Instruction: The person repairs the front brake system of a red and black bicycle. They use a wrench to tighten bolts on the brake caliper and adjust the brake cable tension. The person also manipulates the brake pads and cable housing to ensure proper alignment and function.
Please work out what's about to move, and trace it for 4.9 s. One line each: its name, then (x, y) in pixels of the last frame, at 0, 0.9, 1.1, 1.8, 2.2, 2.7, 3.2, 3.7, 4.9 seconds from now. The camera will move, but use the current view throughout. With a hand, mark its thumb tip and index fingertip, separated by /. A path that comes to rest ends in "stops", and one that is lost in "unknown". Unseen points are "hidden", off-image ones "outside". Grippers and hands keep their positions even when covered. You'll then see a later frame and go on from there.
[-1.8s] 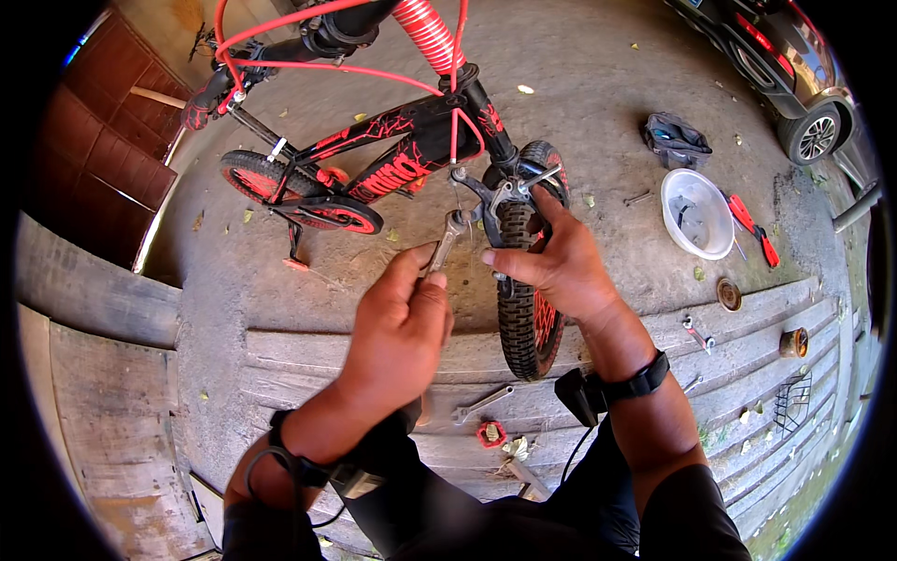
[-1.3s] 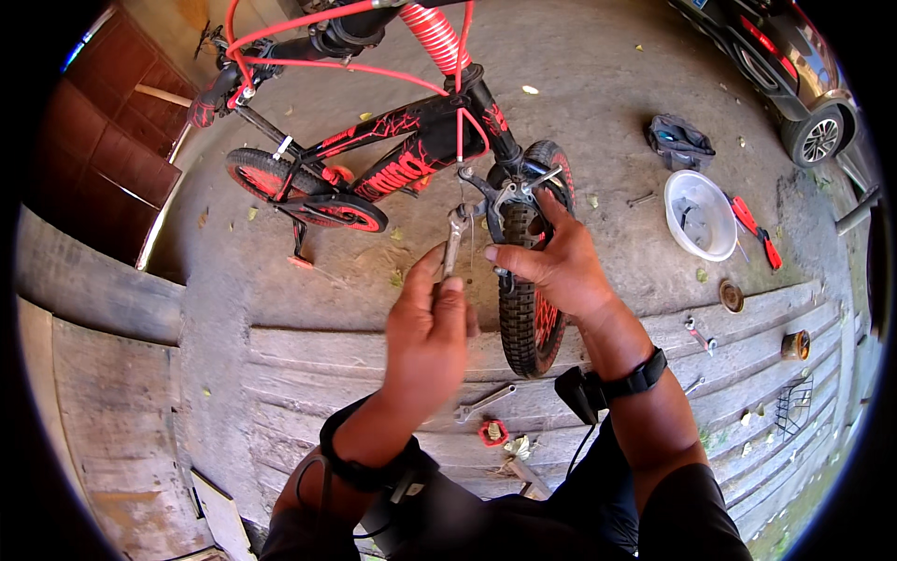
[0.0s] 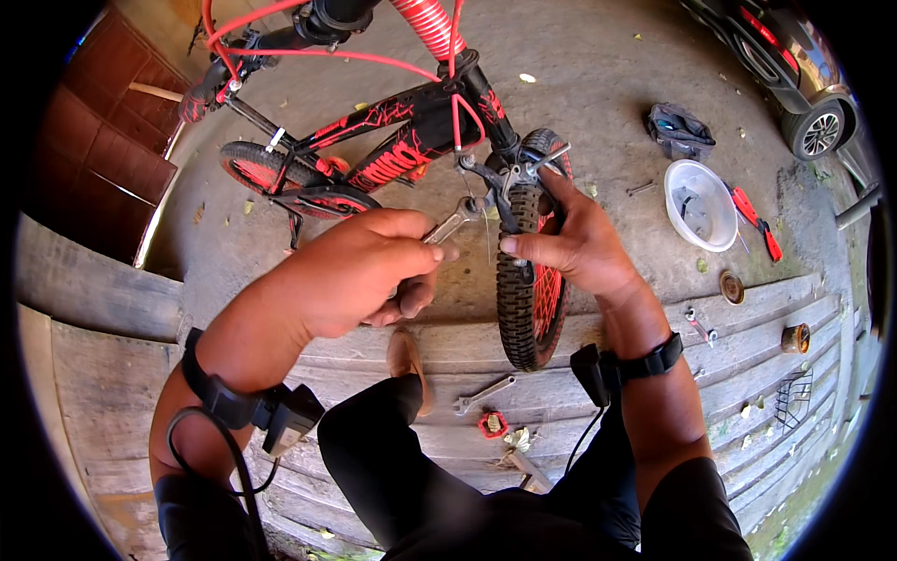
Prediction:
silver open-end wrench: (440, 233) (474, 233) (437, 250) (466, 226) (465, 222) (465, 239) (473, 233) (471, 242) (430, 238)
front brake caliper: (509, 187) (513, 186) (513, 185) (523, 194) (519, 190) (516, 191) (515, 188) (516, 186) (516, 208)
left hand: (438, 251)/(453, 263) (483, 257)/(485, 257) (449, 269)/(457, 269) (453, 233)/(473, 252) (462, 235)/(478, 252) (462, 255)/(474, 265) (473, 251)/(483, 256) (473, 264)/(478, 260) (470, 266)/(451, 250)
right hand: (508, 247)/(528, 170) (497, 239)/(528, 181) (509, 235)/(532, 179) (535, 232)/(516, 189) (523, 233)/(518, 184) (520, 238)/(526, 183) (509, 230)/(524, 185) (504, 232)/(535, 181) (547, 193)/(538, 192)

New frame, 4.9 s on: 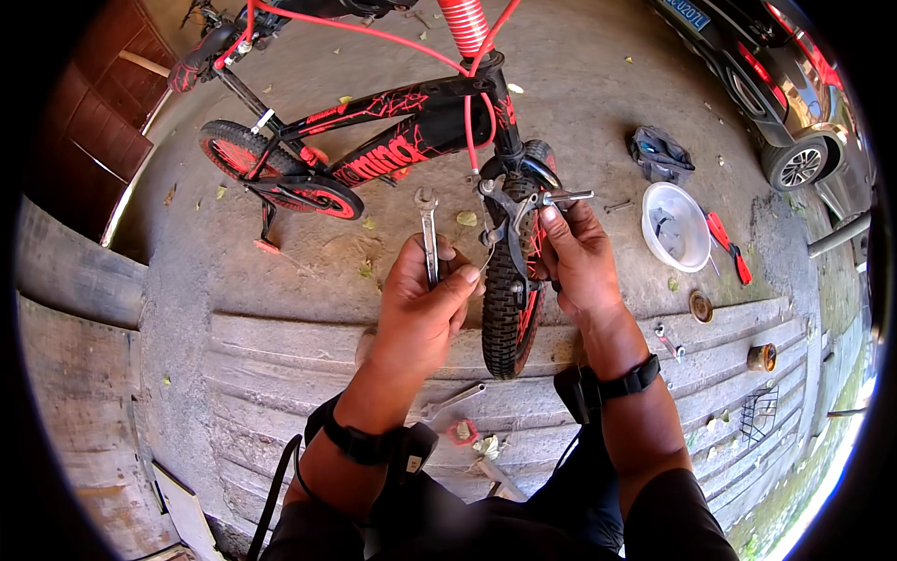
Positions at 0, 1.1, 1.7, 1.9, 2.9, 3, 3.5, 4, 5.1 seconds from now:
silver open-end wrench: (430, 238) (438, 249) (441, 251) (439, 251) (459, 262) (458, 262) (454, 263) (458, 264) (455, 251)
front brake caliper: (519, 216) (514, 223) (514, 223) (515, 224) (512, 221) (513, 221) (511, 215) (509, 215) (501, 207)
left hand: (471, 271)/(452, 253) (465, 267)/(459, 263) (466, 267)/(462, 260) (468, 270)/(461, 261) (493, 283)/(480, 276) (492, 283)/(480, 275) (483, 278)/(480, 273) (480, 280)/(480, 277) (478, 270)/(481, 265)
right hand: (552, 203)/(541, 201) (532, 217)/(523, 219) (531, 219)/(515, 223) (536, 217)/(519, 220) (534, 215)/(525, 222) (534, 214)/(525, 220) (542, 210)/(534, 217) (544, 210)/(538, 218) (534, 243)/(534, 206)

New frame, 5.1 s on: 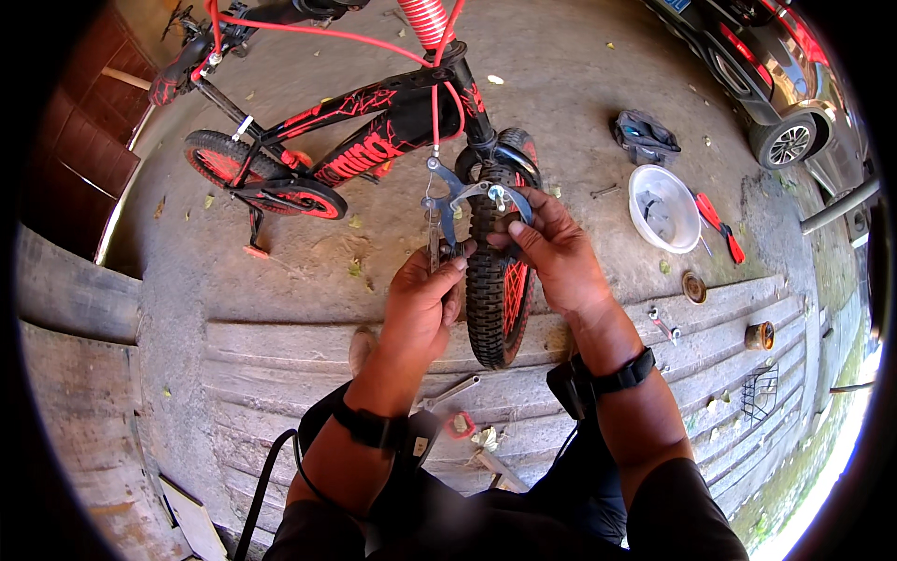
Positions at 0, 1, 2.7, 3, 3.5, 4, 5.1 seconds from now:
silver open-end wrench: (433, 243) (434, 224) (444, 255) (444, 255) (438, 254) (455, 253) (418, 243)
left hand: (457, 261)/(460, 255) (464, 232)/(455, 227) (463, 273)/(468, 265) (463, 273)/(469, 264) (446, 274)/(464, 256) (466, 270)/(483, 262) (437, 239)/(442, 249)
right hand: (512, 230)/(510, 193) (513, 242)/(522, 199) (510, 232)/(503, 202) (512, 219)/(502, 204) (510, 219)/(502, 206) (473, 278)/(519, 188) (476, 241)/(501, 188)

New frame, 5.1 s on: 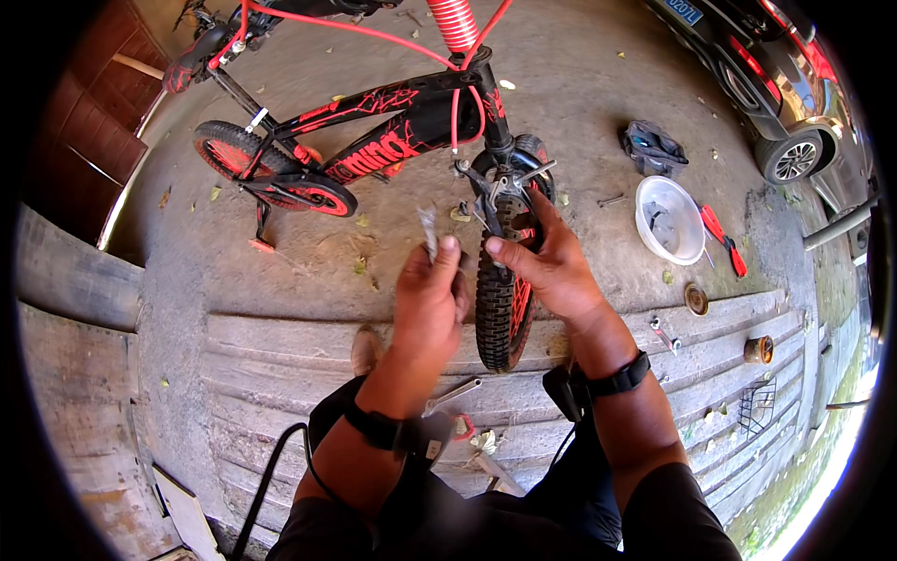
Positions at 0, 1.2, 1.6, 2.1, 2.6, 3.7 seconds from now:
silver open-end wrench: (432, 244) (417, 170) (417, 174) (423, 172) (414, 180) (455, 367)
front brake caliper: (499, 194) (498, 193) (497, 194) (498, 193) (496, 206) (505, 221)
left hand: (451, 240)/(456, 251) (459, 188)/(445, 181) (458, 188)/(443, 181) (462, 191)/(450, 183) (446, 194)/(439, 192) (451, 370)/(444, 372)
right hand: (491, 244)/(516, 192) (486, 252)/(539, 191) (487, 248)/(534, 188) (489, 244)/(513, 190) (510, 234)/(490, 209) (544, 214)/(471, 226)

